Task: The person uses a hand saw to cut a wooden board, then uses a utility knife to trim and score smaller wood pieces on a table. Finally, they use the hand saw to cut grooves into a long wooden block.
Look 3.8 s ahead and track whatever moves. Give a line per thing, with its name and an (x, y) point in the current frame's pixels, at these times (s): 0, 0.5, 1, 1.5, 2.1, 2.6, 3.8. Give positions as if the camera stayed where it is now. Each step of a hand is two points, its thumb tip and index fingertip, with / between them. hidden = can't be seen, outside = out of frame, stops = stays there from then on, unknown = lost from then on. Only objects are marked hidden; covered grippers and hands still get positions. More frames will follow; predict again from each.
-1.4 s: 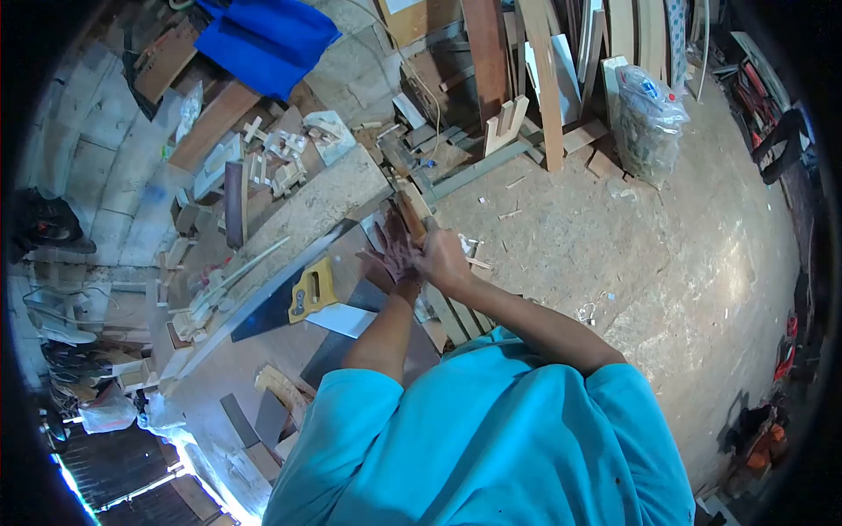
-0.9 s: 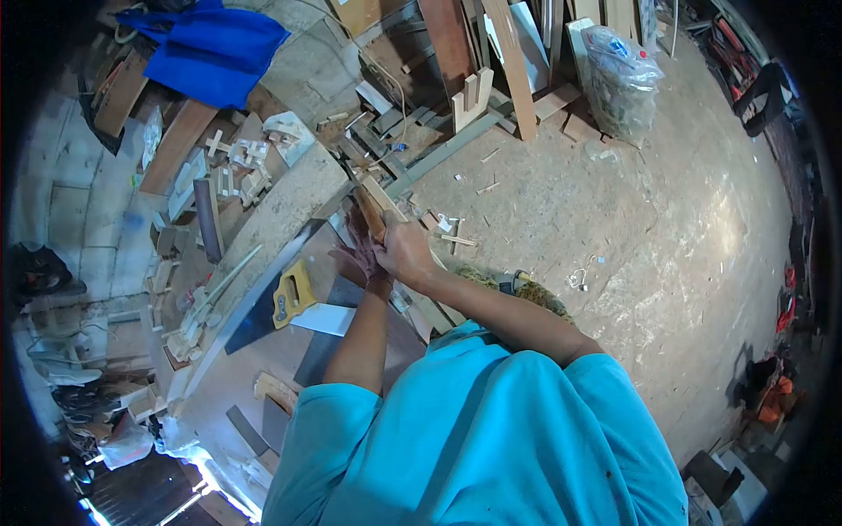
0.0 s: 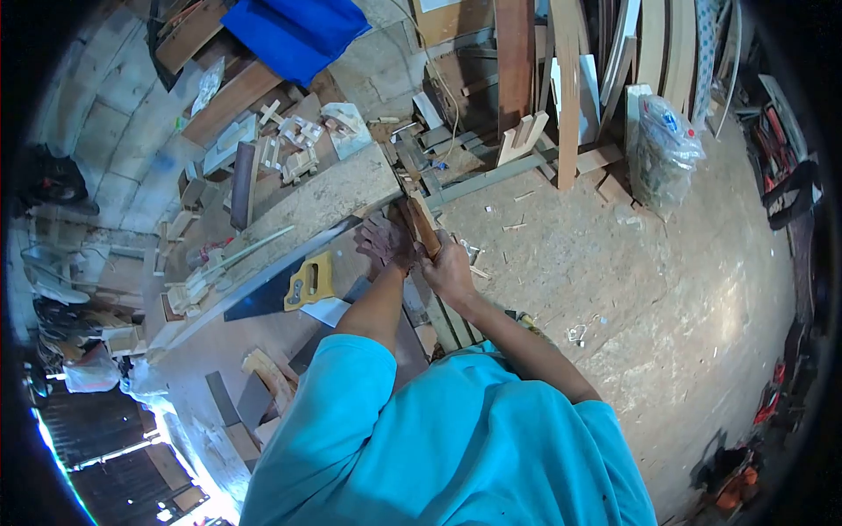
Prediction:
wooden-handled hand saw: (421, 224) (423, 228) (428, 250) (417, 232) (440, 264) (438, 260) (425, 247)
right hand: (420, 249)/(434, 244) (425, 253)/(432, 250) (429, 278)/(433, 270) (419, 252)/(431, 251) (435, 285)/(445, 280) (439, 279)/(445, 280) (428, 272)/(437, 270)

